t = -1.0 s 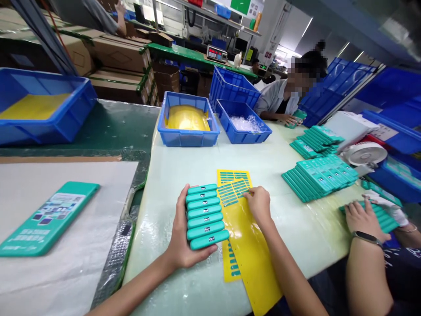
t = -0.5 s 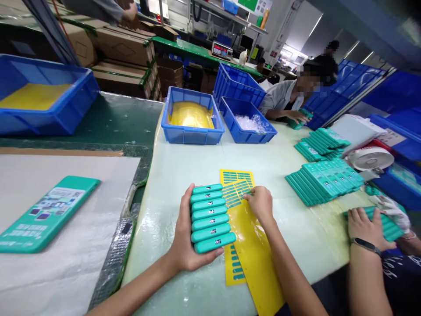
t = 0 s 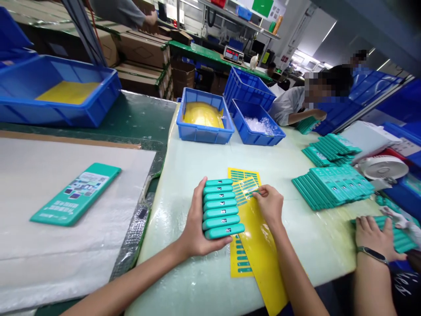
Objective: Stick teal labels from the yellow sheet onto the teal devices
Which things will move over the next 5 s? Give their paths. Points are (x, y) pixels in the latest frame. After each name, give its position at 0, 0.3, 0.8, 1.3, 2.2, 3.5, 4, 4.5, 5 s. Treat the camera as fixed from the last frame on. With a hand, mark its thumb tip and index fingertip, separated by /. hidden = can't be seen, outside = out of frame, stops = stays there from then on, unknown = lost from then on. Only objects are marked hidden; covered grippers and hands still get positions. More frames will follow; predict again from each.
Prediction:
yellow label sheet: (262, 242) (269, 248) (263, 249) (263, 249) (263, 249) (263, 249) (263, 249) (274, 249) (278, 243)
teal label strip: (252, 193) (256, 203) (246, 179) (221, 183) (222, 184) (216, 191) hidden hidden hidden
right hand: (253, 193)/(256, 192) (257, 197)/(262, 201) (252, 179)/(259, 181) (223, 177)/(230, 181) (227, 180)/(231, 184) (218, 187)/(216, 188) (218, 178)/(218, 183) (258, 229)/(257, 215) (247, 207)/(245, 208)

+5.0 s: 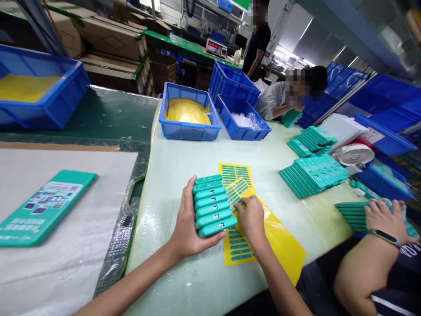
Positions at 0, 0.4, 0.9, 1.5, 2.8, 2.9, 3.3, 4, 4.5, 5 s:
yellow label sheet: (268, 233) (269, 233) (257, 242) (257, 242) (257, 242) (257, 242) (257, 242) (260, 235) (268, 233) (268, 233)
teal label strip: hidden (237, 204) (250, 200) (211, 194) (212, 194) (213, 194) hidden hidden hidden hidden
right hand: (238, 203)/(236, 204) (238, 203)/(237, 204) (254, 197)/(255, 201) (213, 188)/(219, 194) (216, 195)/(221, 183) (217, 194)/(221, 183) (229, 173)/(234, 170) (252, 190)/(245, 188) (234, 200)/(232, 200) (234, 200)/(233, 198)

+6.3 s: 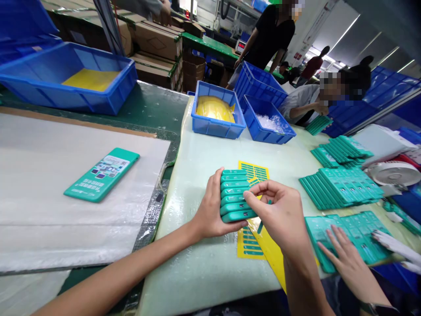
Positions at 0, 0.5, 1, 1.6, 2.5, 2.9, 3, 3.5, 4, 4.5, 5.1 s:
teal label strip: (260, 227) (262, 228) (279, 184) (248, 204) (238, 206) (234, 207) hidden hidden hidden hidden hidden
teal label strip: hidden hidden hidden hidden hidden hidden hidden hidden hidden (260, 185) (268, 194)
right hand: (245, 192)/(247, 196) (246, 192)/(247, 196) (255, 187)/(259, 182) (249, 203)/(249, 202) (243, 205)/(241, 205) (243, 199)/(244, 188) (254, 176)/(255, 174) (237, 194)/(233, 169) (268, 163)/(264, 171) (260, 190)/(258, 184) (274, 193)/(274, 194)

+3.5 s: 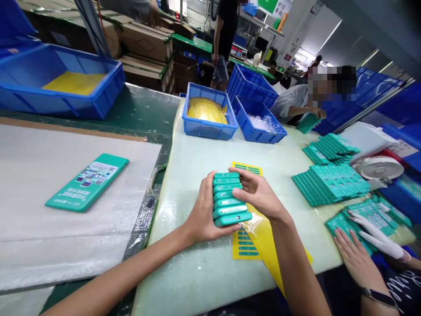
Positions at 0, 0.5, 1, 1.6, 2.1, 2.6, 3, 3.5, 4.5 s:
yellow label sheet: (266, 235) (266, 235) (272, 233) (269, 244) stops
teal label strip: hidden hidden (254, 186) (262, 194) (242, 216) (237, 219) (235, 219) hidden hidden
right hand: (229, 196)/(226, 171) (261, 164)/(257, 171) (255, 190)/(252, 185) (267, 193)/(268, 194) (244, 214)/(254, 207) (242, 216)/(252, 211) (239, 216)/(249, 212) (251, 189)/(259, 192) (268, 184)/(271, 191)

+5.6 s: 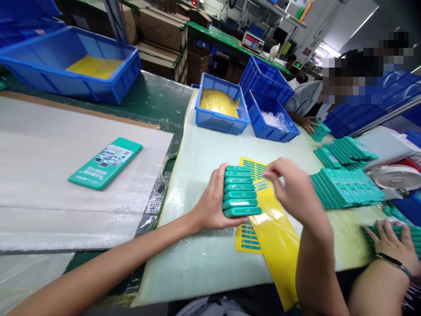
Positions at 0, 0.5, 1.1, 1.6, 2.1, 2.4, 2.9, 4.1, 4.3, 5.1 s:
right hand: (268, 172)/(267, 180) (236, 179)/(236, 190) (231, 174)/(233, 183) (229, 176)/(231, 183) (229, 176)/(230, 182) (267, 160)/(267, 167) (260, 164)/(263, 171) (241, 158)/(240, 160) (245, 163)/(246, 169) (245, 148)/(247, 154)

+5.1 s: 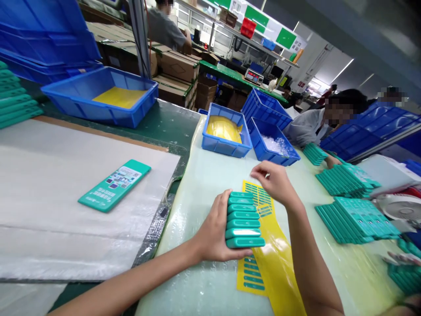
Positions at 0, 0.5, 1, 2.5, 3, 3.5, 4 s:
single flat teal device: (115, 185) (115, 185) (115, 185) (115, 185) (123, 194) (110, 191) (111, 186)
stack of teal devices: (14, 98) (14, 98) (14, 98) (14, 98) (14, 98) (14, 98) outside
right hand: (249, 175)/(251, 180) (237, 129)/(237, 131) (238, 132)/(236, 127) unknown

